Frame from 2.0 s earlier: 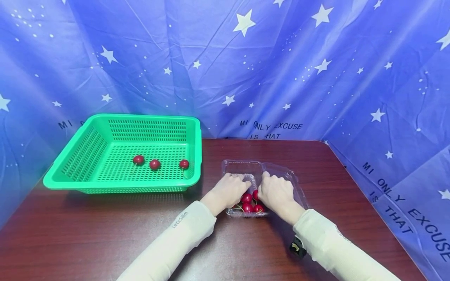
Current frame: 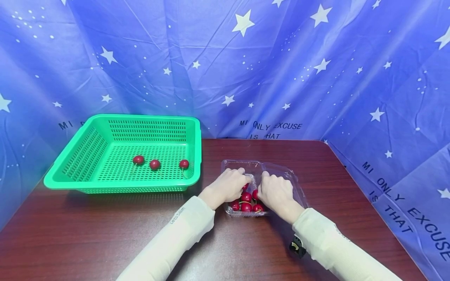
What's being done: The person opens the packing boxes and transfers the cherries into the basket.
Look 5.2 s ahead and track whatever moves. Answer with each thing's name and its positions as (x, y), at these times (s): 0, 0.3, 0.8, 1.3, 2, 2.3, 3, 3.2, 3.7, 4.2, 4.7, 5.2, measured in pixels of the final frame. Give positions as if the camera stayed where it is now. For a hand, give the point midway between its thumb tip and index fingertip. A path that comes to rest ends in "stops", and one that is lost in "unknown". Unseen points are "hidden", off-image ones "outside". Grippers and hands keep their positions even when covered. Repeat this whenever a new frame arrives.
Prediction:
red cherry: (245, 187) (244, 183) (242, 175) (239, 167) (225, 153) (215, 146) (192, 134) (184, 137) (166, 142) (151, 144) (149, 145) (149, 148)
left hand: (250, 188) (252, 184) (250, 177) (247, 169) (233, 154) (224, 146) (202, 135) (194, 138) (172, 143) (158, 144) (155, 146) (154, 150)

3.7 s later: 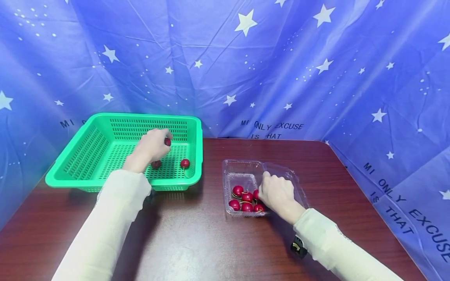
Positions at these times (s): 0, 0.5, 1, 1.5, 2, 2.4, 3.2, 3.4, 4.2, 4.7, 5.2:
red cherry: (167, 141) (153, 143) (150, 144) (150, 147) (153, 153) stops
left hand: (173, 142) (159, 143) (156, 145) (155, 149) (156, 152) (156, 151) (154, 146) (158, 141) (188, 138) (206, 145) (234, 160)

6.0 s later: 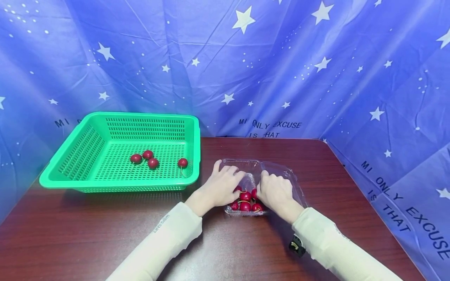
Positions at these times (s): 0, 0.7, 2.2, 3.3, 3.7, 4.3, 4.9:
red cherry: (238, 190) hidden hidden hidden hidden hidden (234, 161)
left hand: (248, 184) (244, 191) (246, 193) (248, 192) (251, 187) (248, 178) (238, 168)

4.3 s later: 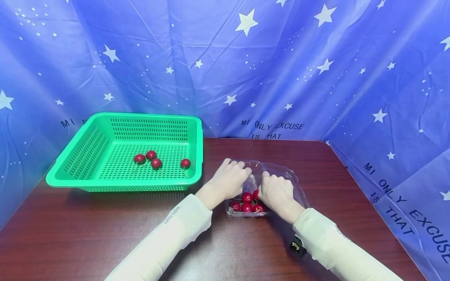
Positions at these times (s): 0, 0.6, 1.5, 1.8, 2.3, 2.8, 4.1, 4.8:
red cherry: hidden (236, 162) (215, 144) (205, 139) (185, 136) (167, 137) hidden hidden
left hand: (250, 179) (240, 169) (222, 147) (212, 142) (192, 137) (172, 139) (147, 158) (147, 159)

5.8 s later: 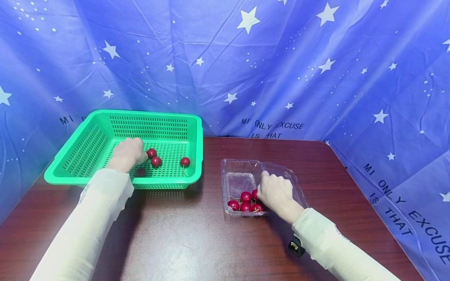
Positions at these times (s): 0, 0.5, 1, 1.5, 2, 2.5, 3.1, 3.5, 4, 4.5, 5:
left hand: (146, 157) (145, 151) (147, 135) (166, 129) (195, 136) (219, 150) (244, 175) (254, 187) (256, 193) (255, 192) (252, 193)

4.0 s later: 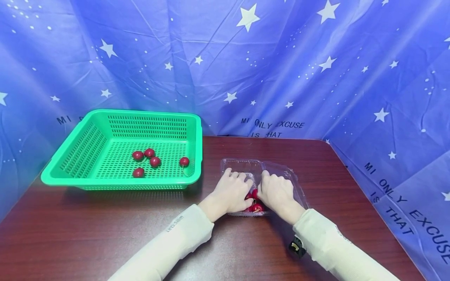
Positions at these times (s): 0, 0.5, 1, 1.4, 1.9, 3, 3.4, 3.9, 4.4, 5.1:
red cherry: (248, 196) (248, 194) (246, 195) hidden hidden hidden hidden hidden (246, 175) (231, 158)
left hand: (256, 193) (256, 192) (252, 193) (252, 194) (251, 196) (254, 194) (253, 191) (256, 187) (252, 176) (238, 158)

